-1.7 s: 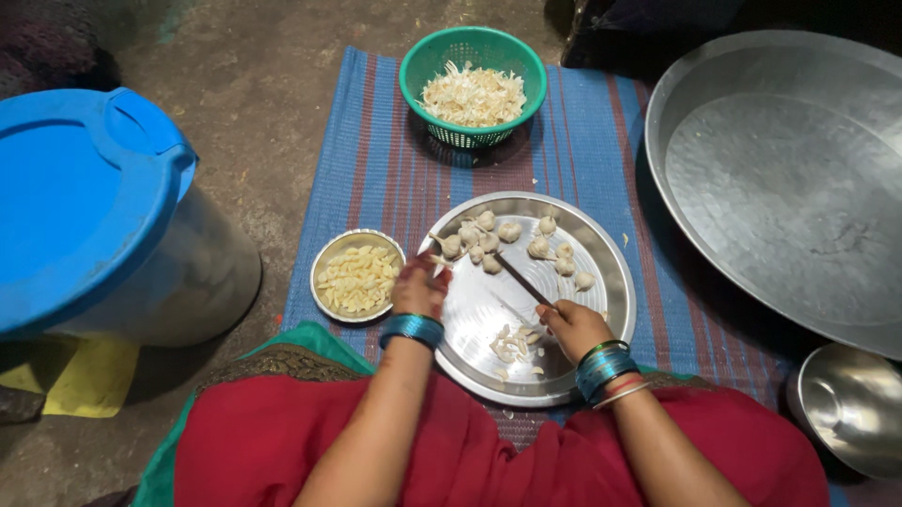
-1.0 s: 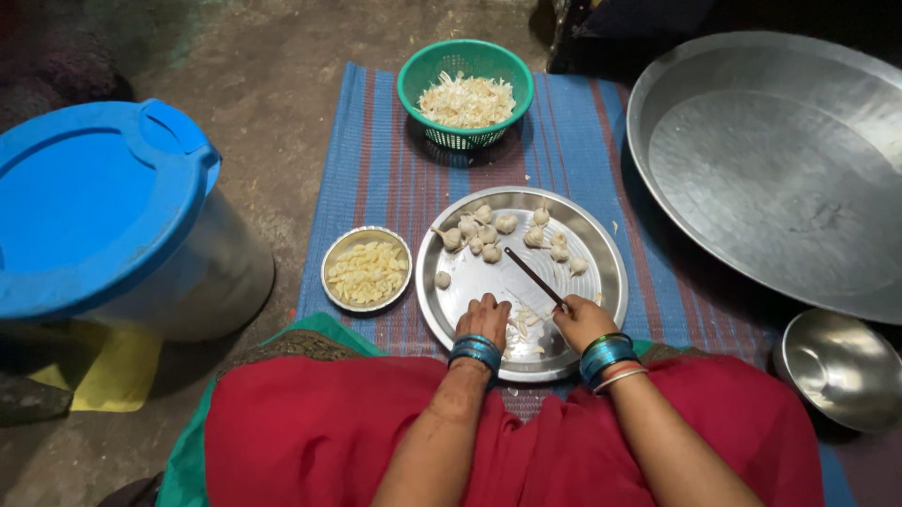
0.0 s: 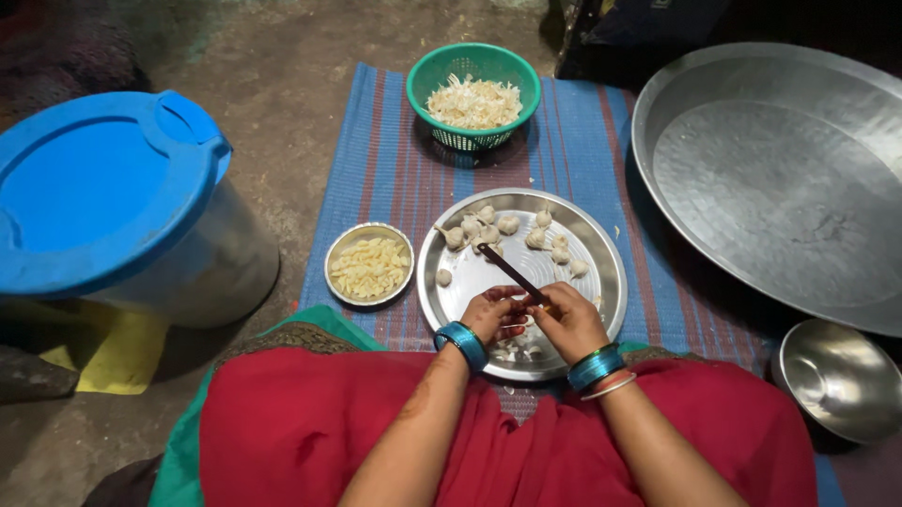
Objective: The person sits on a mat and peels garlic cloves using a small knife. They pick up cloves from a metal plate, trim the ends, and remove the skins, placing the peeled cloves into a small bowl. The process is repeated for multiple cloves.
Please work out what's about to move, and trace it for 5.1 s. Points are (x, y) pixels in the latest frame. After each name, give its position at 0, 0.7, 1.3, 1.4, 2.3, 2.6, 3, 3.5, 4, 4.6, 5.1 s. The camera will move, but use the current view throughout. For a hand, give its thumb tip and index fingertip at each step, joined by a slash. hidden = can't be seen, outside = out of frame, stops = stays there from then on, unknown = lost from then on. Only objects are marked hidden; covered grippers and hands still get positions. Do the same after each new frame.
small knife with orange handle: (531, 290) (517, 279) (514, 285) (515, 286) (503, 294) (544, 278) (546, 275) (540, 278) (535, 278) (535, 278) (542, 274)
left hand: (516, 302)/(522, 294) (506, 303)/(512, 300) (505, 303)/(511, 300) (505, 302)/(509, 299) (503, 307)/(499, 302) (506, 304)/(507, 295) (509, 301)/(516, 293) stops
right hand: (532, 312)/(533, 301) (529, 289)/(523, 314) (526, 295)/(522, 318) (523, 293)/(524, 318) (507, 304)/(524, 319) (529, 292)/(528, 299) (526, 295)/(530, 284) (528, 297)/(531, 286) (526, 299)/(525, 288) (526, 298)/(523, 289) (529, 292)/(527, 293)

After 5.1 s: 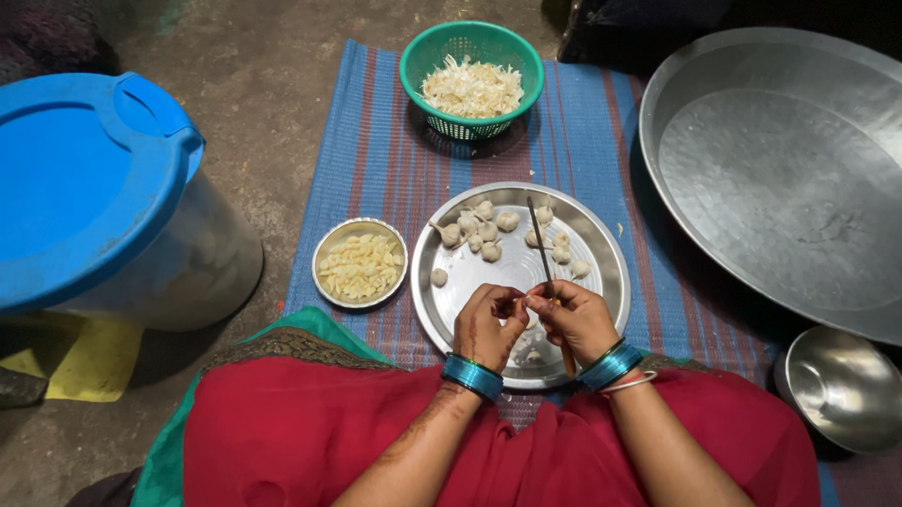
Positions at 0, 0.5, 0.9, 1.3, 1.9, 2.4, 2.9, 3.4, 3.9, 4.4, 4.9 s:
small knife with orange handle: (548, 279) (555, 277) (547, 282) (545, 281) (554, 280) (531, 292) (542, 283) (538, 286) (532, 304) (533, 293) (534, 280)
garlic clove: (523, 300) (524, 294) (523, 294) (525, 295) (507, 303) (520, 300) (503, 302) hidden hidden hidden hidden
left hand: (524, 306)/(518, 297) (518, 299)/(517, 296) (511, 295)/(516, 295) (509, 296)/(517, 298) (509, 304)/(506, 297) (516, 300)/(514, 302) (505, 302)/(502, 298) (448, 273)/(457, 266) (395, 251)/(382, 246) (515, 310)/(514, 298) (525, 300)/(525, 295)
right hand: (534, 299)/(531, 299) (535, 300)/(532, 288) (525, 306)/(526, 287) (531, 307)/(525, 285) (535, 310)/(532, 289) (524, 316)/(522, 296) (529, 308)/(522, 289) (523, 307)/(523, 284) (534, 327)/(539, 316) (535, 304)/(533, 307) (542, 290)/(540, 313)

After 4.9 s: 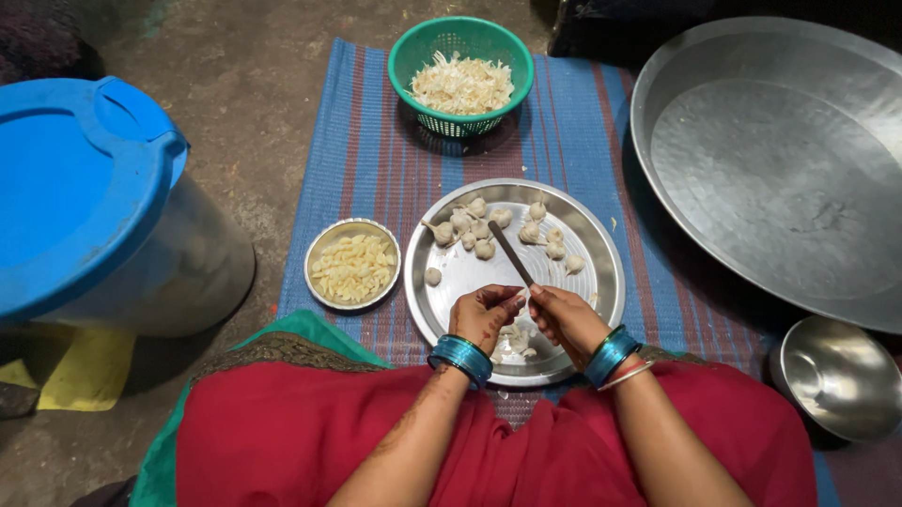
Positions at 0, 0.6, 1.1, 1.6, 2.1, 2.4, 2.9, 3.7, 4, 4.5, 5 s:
small knife with orange handle: (527, 279) (521, 280) (525, 276) (521, 279) (541, 276) (549, 269) (550, 275) (555, 272) (556, 272) (546, 284) hidden
left hand: (518, 300)/(519, 294) (521, 297)/(520, 293) (511, 291)/(519, 290) (512, 291)/(522, 286) (501, 282)/(513, 272) (516, 290)/(522, 274) (517, 299)/(511, 287) (520, 302)/(515, 290) (514, 289)/(512, 287) (500, 309)/(500, 305) (476, 278)/(496, 296)
right hand: (536, 289)/(534, 312) (533, 287)/(538, 311) (532, 288)/(532, 312) (528, 289)/(541, 310) (530, 290)/(528, 296) (531, 291)/(528, 288) (531, 296)/(531, 290) (532, 292)/(529, 285) (539, 287)/(529, 282) (523, 298)/(526, 294) (521, 298)/(519, 291)

